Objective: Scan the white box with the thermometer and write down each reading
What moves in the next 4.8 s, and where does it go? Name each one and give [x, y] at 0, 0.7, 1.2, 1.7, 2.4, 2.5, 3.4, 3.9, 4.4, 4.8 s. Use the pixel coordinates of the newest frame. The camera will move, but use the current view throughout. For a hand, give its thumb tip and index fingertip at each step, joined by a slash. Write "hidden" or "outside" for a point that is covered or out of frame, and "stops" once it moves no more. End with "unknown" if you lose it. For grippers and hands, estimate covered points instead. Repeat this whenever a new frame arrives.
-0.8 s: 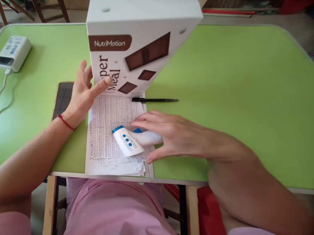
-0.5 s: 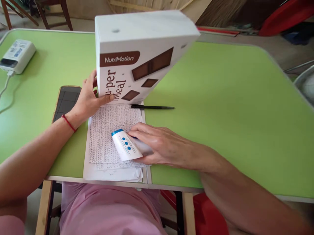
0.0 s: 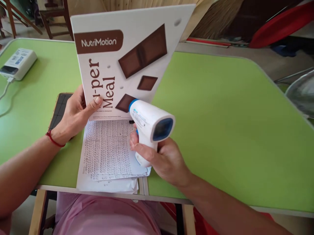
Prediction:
white NutriMotion box: [125, 64] [129, 74] [128, 74] [127, 75] [125, 67] [122, 67] [124, 65] stops
white and blue infrared thermometer: [148, 131] [134, 133] [133, 135] [133, 134] [167, 128] [166, 133] [182, 123] stops
black pen: [151, 113] [151, 113] [151, 113] [151, 113] [151, 113] [151, 113] [152, 115] [227, 81] [172, 137] [182, 139]
left hand: [108, 100]/[105, 89] [116, 111]/[107, 95] [117, 112]/[110, 96] [114, 113]/[105, 98] [105, 105]/[98, 88] [105, 104]/[100, 91] [124, 147]/[118, 141] [123, 163]/[124, 141] stops
right hand: [132, 146]/[135, 142] [128, 146]/[120, 137] [128, 145]/[121, 141] [126, 146]/[121, 137] [166, 139]/[159, 121] [171, 141]/[159, 127] [161, 118]/[154, 116] [187, 106]/[190, 105] [150, 129]/[153, 127] [145, 135]/[149, 137]

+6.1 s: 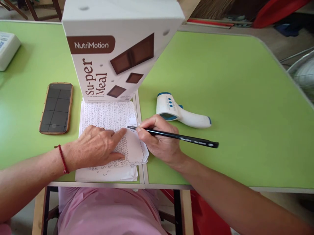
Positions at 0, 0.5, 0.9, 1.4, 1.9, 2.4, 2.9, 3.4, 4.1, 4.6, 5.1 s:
black pen: [173, 135] [174, 135] [175, 135] [175, 136] [178, 134] [177, 134] [177, 133] [179, 133] [175, 133] [172, 142] [150, 154]
left hand: [120, 154]/[120, 133] [120, 155]/[119, 134] [120, 155]/[120, 133] [119, 154]/[119, 133] [119, 154]/[119, 132] [118, 154]/[120, 133] [118, 154]/[120, 132] [118, 153]/[120, 132] [118, 153]/[119, 133] [118, 153]/[121, 131] [92, 76]/[80, 57]
right hand: [137, 126]/[142, 133] [138, 127]/[144, 132] [139, 126]/[145, 132] [139, 126]/[145, 133] [143, 125]/[147, 131] [142, 126]/[148, 132] [142, 125]/[147, 131] [143, 125]/[148, 131] [140, 125]/[146, 131] [143, 127]/[141, 125] [125, 154]/[126, 142]

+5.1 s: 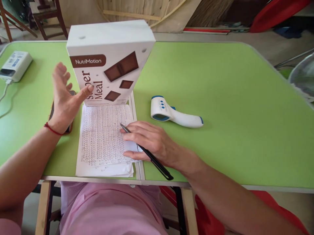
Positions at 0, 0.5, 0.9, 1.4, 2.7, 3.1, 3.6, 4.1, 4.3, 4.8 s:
white NutriMotion box: [109, 63] [114, 60] [119, 56] [120, 69] [110, 64] stops
white and blue infrared thermometer: [172, 113] [172, 113] [172, 113] [172, 113] [127, 117] [126, 119] stops
black pen: [146, 151] [136, 156] [137, 151] [129, 135] [107, 131] stops
stack of handwritten papers: [107, 139] [107, 133] [109, 129] [101, 134] stops
right hand: [123, 153]/[124, 141] [117, 162]/[116, 146] [120, 147]/[117, 141] [142, 127]/[137, 126] [117, 126]/[118, 119] [114, 124]/[115, 118] [111, 121]/[112, 120] stops

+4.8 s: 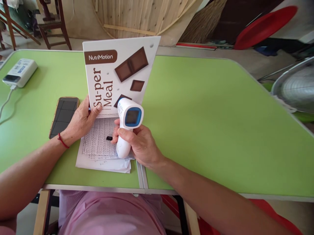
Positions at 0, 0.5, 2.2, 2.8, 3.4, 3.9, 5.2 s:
white and blue infrared thermometer: [127, 126] [129, 127] [160, 115] stops
black pen: [110, 138] [110, 138] [110, 138] [189, 120] [163, 127] [160, 128] [161, 129]
left hand: [103, 106]/[100, 106] [103, 106]/[101, 105] [99, 108]/[88, 91] [116, 161]/[119, 139] [118, 147]/[121, 140] stops
right hand: [115, 130]/[115, 128] [118, 130]/[117, 129] [141, 143]/[141, 143] [153, 124]/[155, 122] [136, 124]/[139, 126] [134, 125]/[138, 129] [135, 126]/[140, 129]

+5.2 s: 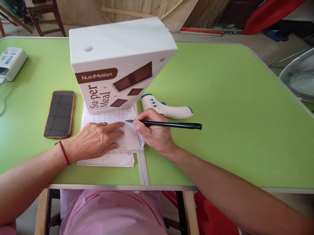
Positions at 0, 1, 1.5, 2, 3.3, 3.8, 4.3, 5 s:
white NutriMotion box: [119, 66] [119, 66] [119, 66] [119, 66] [119, 66] [119, 66] [116, 66] [120, 74]
black pen: [164, 124] [164, 124] [167, 123] [166, 123] [170, 124] [140, 144] [122, 136] [119, 139]
left hand: [116, 142]/[120, 134] [115, 142]/[120, 134] [114, 142]/[119, 133] [114, 142]/[120, 133] [115, 143]/[119, 133] [101, 105]/[77, 94] [104, 104]/[97, 82] [105, 103]/[98, 92]
right hand: [135, 121]/[140, 125] [136, 120]/[140, 125] [138, 120]/[141, 123] [137, 120]/[141, 124] [139, 120]/[142, 123] [147, 125]/[140, 127] [139, 138]/[132, 141] [158, 116]/[157, 106]

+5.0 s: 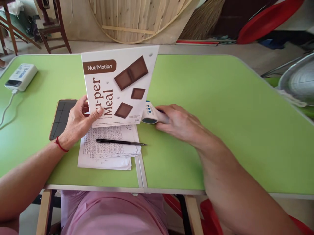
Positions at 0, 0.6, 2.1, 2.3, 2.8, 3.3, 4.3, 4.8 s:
white NutriMotion box: [118, 85] [119, 86] [119, 87] [119, 87] [119, 87] [112, 76] [113, 81] [113, 81]
white and blue infrared thermometer: [156, 114] [136, 136] [131, 135] [131, 135] [132, 136] [161, 112] [150, 116] [152, 114]
black pen: [121, 142] [121, 142] [121, 142] [121, 142] [121, 142] [121, 142] [121, 142] [127, 128]
left hand: [105, 110]/[99, 101] [106, 110]/[102, 105] [107, 113]/[102, 106] [108, 115]/[101, 105] [107, 113]/[103, 106] [100, 109]/[90, 88] unknown
right hand: [156, 122]/[154, 112] [129, 147]/[131, 145] [124, 143]/[128, 144] [124, 144]/[129, 143] [126, 145]/[129, 144] [155, 127]/[154, 111] [148, 125]/[142, 114] [139, 135]/[141, 137]

